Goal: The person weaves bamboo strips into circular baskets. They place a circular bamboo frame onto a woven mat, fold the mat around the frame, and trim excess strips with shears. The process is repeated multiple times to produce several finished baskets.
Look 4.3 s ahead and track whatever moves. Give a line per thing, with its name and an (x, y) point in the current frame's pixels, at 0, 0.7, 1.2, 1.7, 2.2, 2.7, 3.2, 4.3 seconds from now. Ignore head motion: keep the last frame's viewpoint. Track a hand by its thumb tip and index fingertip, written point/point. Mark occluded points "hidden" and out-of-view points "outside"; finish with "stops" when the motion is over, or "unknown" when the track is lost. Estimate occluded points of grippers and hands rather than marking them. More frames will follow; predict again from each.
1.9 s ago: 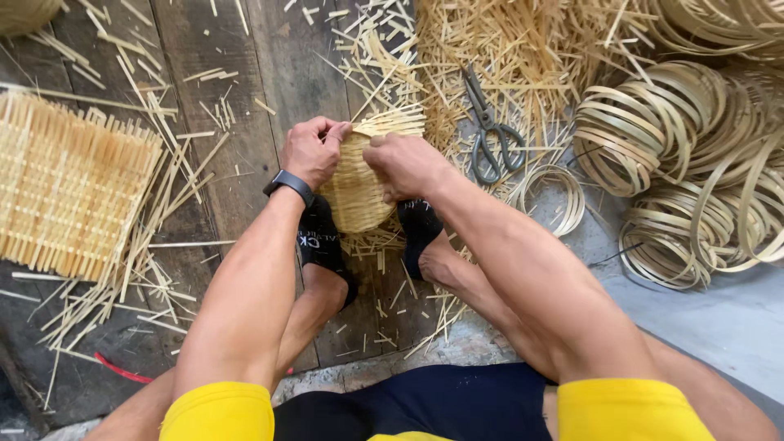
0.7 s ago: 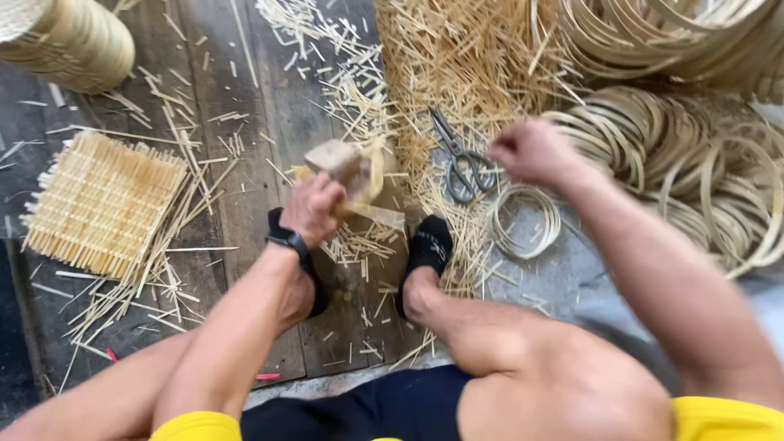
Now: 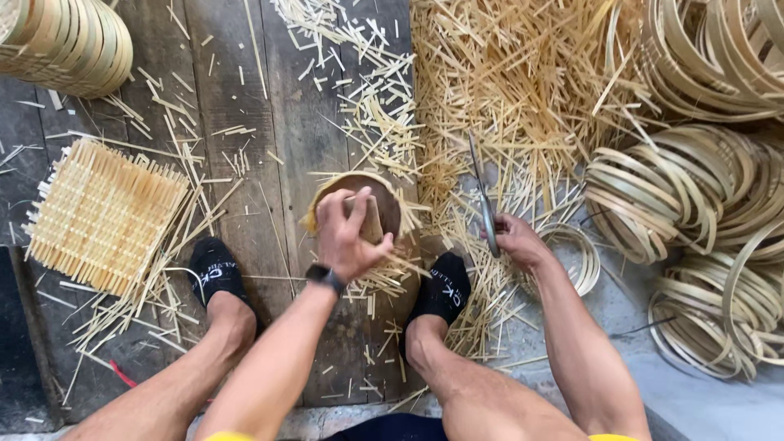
metal shears: (485, 206) (429, 247) (446, 227) (442, 213) (436, 213) (431, 210) (438, 217) (437, 209)
round wooden mold with block handle: (360, 211) (362, 217) (367, 218) (370, 226) (368, 229) (371, 229) (372, 235) (378, 240)
small round woven bamboo basket: (358, 208) (359, 213) (365, 215) (365, 224) (363, 225) (368, 227) (371, 232) (376, 238)
left hand: (387, 235)/(364, 186) (381, 242)/(354, 207) (377, 248)/(355, 204) (372, 255)/(360, 201) (395, 240)/(341, 203) (384, 258)/(360, 202) (377, 266)/(359, 203) (366, 265)/(394, 213)
right hand: (482, 239)/(484, 222) (411, 259)/(424, 261) (443, 254)/(467, 247) (457, 221)/(472, 212) (450, 230)/(470, 211) (451, 226)/(468, 213) (462, 224)/(471, 213) (467, 216)/(465, 207)

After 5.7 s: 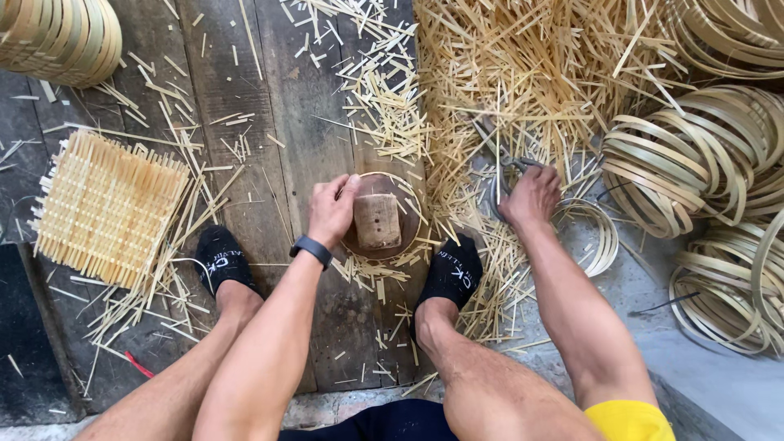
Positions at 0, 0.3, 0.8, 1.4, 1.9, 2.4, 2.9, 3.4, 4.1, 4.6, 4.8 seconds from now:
round wooden mold with block handle: (379, 217) (394, 230) (387, 216) (392, 213) (380, 203) (400, 219) (391, 216) (483, 232) (455, 245) (451, 244) (446, 241)
small round woven bamboo basket: (379, 217) (397, 214) (387, 216) (392, 215) (380, 204) (390, 197) (375, 188) (366, 213) (367, 210) (294, 79) hidden
left hand: (360, 180)/(346, 175) (383, 188)/(382, 180) (356, 179)/(350, 169) (356, 219)/(352, 214) (361, 224)/(368, 224) (373, 202)/(370, 191) (343, 187)/(357, 190) (320, 200)/(319, 198) (321, 205)/(318, 209) (277, 132)/(287, 128) (345, 132)/(321, 116)
right hand: (498, 191)/(530, 172) (428, 213)/(429, 201) (424, 208)/(433, 197) (429, 221)/(430, 217) (410, 224)/(412, 227) (392, 222)/(395, 214) (392, 221)/(402, 209) (514, 237)/(488, 209) (479, 249)/(457, 237) (474, 245)/(457, 235) (469, 243)/(451, 231)

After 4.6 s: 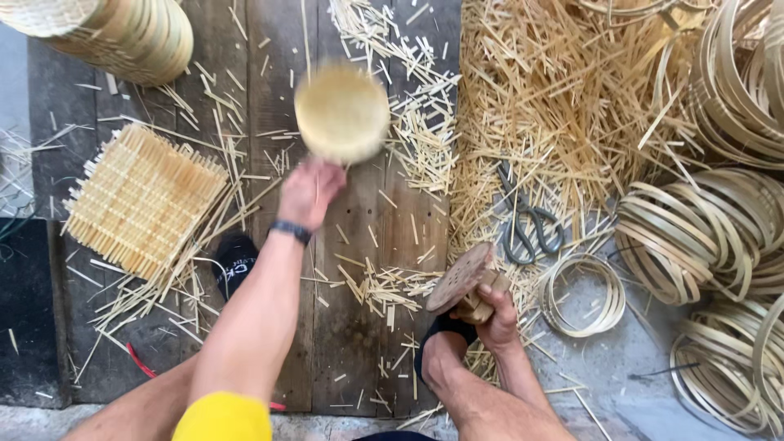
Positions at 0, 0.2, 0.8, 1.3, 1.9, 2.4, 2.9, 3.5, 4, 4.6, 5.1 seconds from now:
round wooden mold with block handle: (466, 283) (462, 279) (377, 237) (383, 227) (383, 227) (383, 227) (383, 227) (383, 227) hidden hidden hidden
woven bamboo mat: (145, 201) (145, 201) (145, 201) (124, 176) (158, 188) (169, 182) (169, 187) (244, 168) (385, 228) (376, 220) (398, 235)
thin bamboo ring: (582, 295) (582, 295) (582, 295) (582, 295) (582, 295) (582, 295) (582, 295) (582, 295) (582, 295) (582, 295) (617, 277)
left hand: (318, 157)/(326, 155) (380, 166)/(359, 149) (270, 202)/(255, 182) (160, 219)/(153, 207) (146, 236)/(143, 241) (165, 235)/(164, 240) (190, 240)/(172, 242) (190, 200)/(183, 199) (338, 234)/(311, 218) (327, 220)/(306, 197) (286, 190)/(264, 172)
right hand: (488, 287)/(471, 275) (484, 284)/(466, 271) (417, 243)/(411, 243) (431, 254)/(422, 261) (429, 256)/(423, 262) (431, 252)/(423, 253) (439, 245)/(429, 247) (471, 235)/(453, 230) (426, 236)/(435, 217) (496, 233)/(509, 227) (589, 310)/(577, 306)

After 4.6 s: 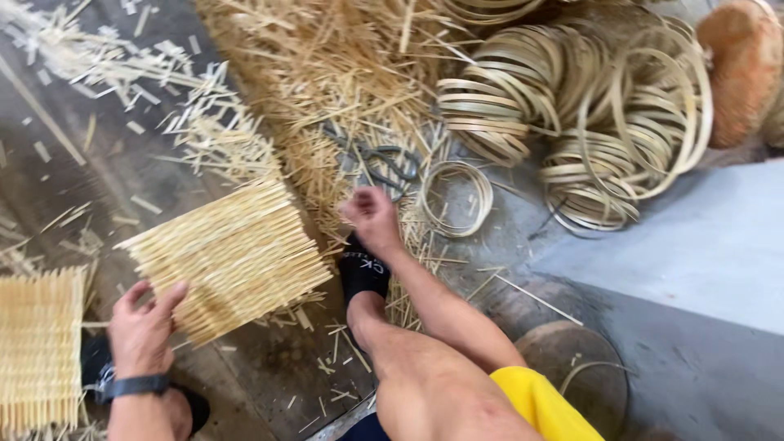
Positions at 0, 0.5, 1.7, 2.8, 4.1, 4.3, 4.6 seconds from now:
thin bamboo ring: (456, 198) (449, 181) (333, 337) (243, 301) (261, 246) stops
left hand: (180, 291)/(148, 283) (85, 298)/(39, 297) (136, 296)/(204, 355) (126, 286)/(145, 321) (210, 270)/(199, 265) stops
right hand: (344, 206)/(354, 193) (456, 221)/(446, 223) (218, 346)/(197, 349) (238, 233)/(274, 275) (291, 225)/(291, 214) stops

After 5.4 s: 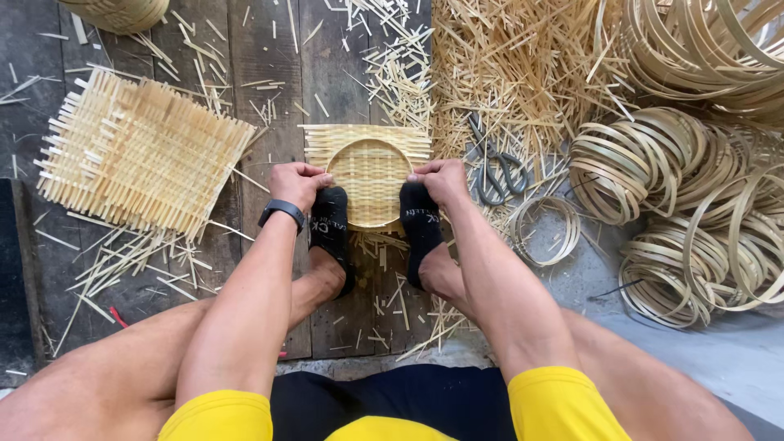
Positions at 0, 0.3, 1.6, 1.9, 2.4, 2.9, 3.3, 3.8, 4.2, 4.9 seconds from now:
metal shears: (492, 163) (492, 163) (492, 163) (492, 163) (492, 163) (492, 163) (492, 163) (492, 163) (492, 163) (482, 198)
round wooden mold with block handle: hidden hidden hidden hidden hidden hidden hidden hidden (375, 180) (397, 167)
woven bamboo mat: (368, 175) (372, 177) (384, 168) (386, 181) (374, 193) (365, 167) (357, 195) (360, 197) (391, 190) (425, 136)
thin bamboo ring: (369, 183) (373, 189) (381, 192) (382, 191) (375, 199) (377, 190) (378, 206) (378, 203) (384, 190) (396, 164)
left hand: (329, 175)/(322, 171) (354, 141)/(353, 135) (377, 155)/(375, 146) (378, 148)/(372, 139) (372, 152)/(371, 151) (368, 150)/(366, 156) (374, 151)/(380, 155) (384, 155)/(371, 155) (370, 223)/(379, 213) (409, 196)/(405, 145)
right hand: (409, 176)/(414, 169) (390, 197)/(409, 156) (355, 233)/(358, 174) (388, 229)/(388, 232) (378, 237)/(373, 244) (353, 227)/(346, 181) (382, 155)/(396, 156) (397, 144)/(410, 153) (529, 174)/(536, 186) (476, 220)/(479, 212)

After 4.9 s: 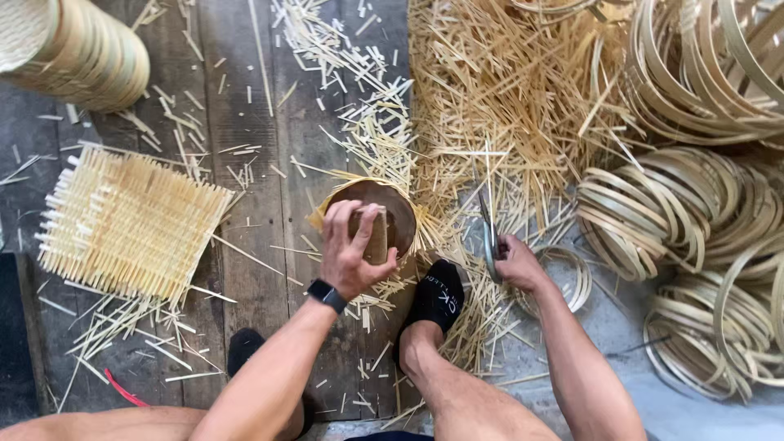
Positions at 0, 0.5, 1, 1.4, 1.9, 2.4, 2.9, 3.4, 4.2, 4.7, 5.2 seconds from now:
metal shears: (490, 235) (440, 215) (453, 219) (448, 218) (445, 218) (441, 217) (434, 213) (442, 216) (433, 212) (505, 187) (505, 187)
round wooden mold with block handle: (371, 224) (387, 226) (389, 230) (381, 230) (382, 232) (379, 233) (383, 235) (377, 232) (382, 236) (388, 242) (392, 248)
woven bamboo mat: (369, 219) (386, 223) (387, 228) (379, 229) (378, 231) (376, 230) (381, 232) (375, 232) (380, 236) (389, 240) (395, 242)
thin bamboo ring: (370, 220) (386, 225) (385, 229) (379, 230) (380, 232) (378, 233) (382, 233) (375, 232) (380, 236) (389, 240) (395, 242)
left hand: (389, 250)/(375, 205) (401, 250)/(369, 198) (377, 256)/(395, 202) (381, 260)/(390, 203) (391, 264)/(386, 203) (396, 257)/(365, 203) (375, 261)/(393, 212) (380, 268)/(398, 237) (391, 265)/(398, 220) (374, 201)/(367, 197) (387, 204)/(382, 195)
right hand: (481, 260)/(488, 249) (462, 236)/(477, 218) (476, 222)/(485, 218) (467, 224)/(478, 221) (462, 229)/(477, 215) (456, 237)/(477, 211) (460, 230)/(473, 213) (457, 224)/(474, 216) (452, 231)/(470, 213) (466, 226)/(483, 209) (422, 233)/(429, 236)

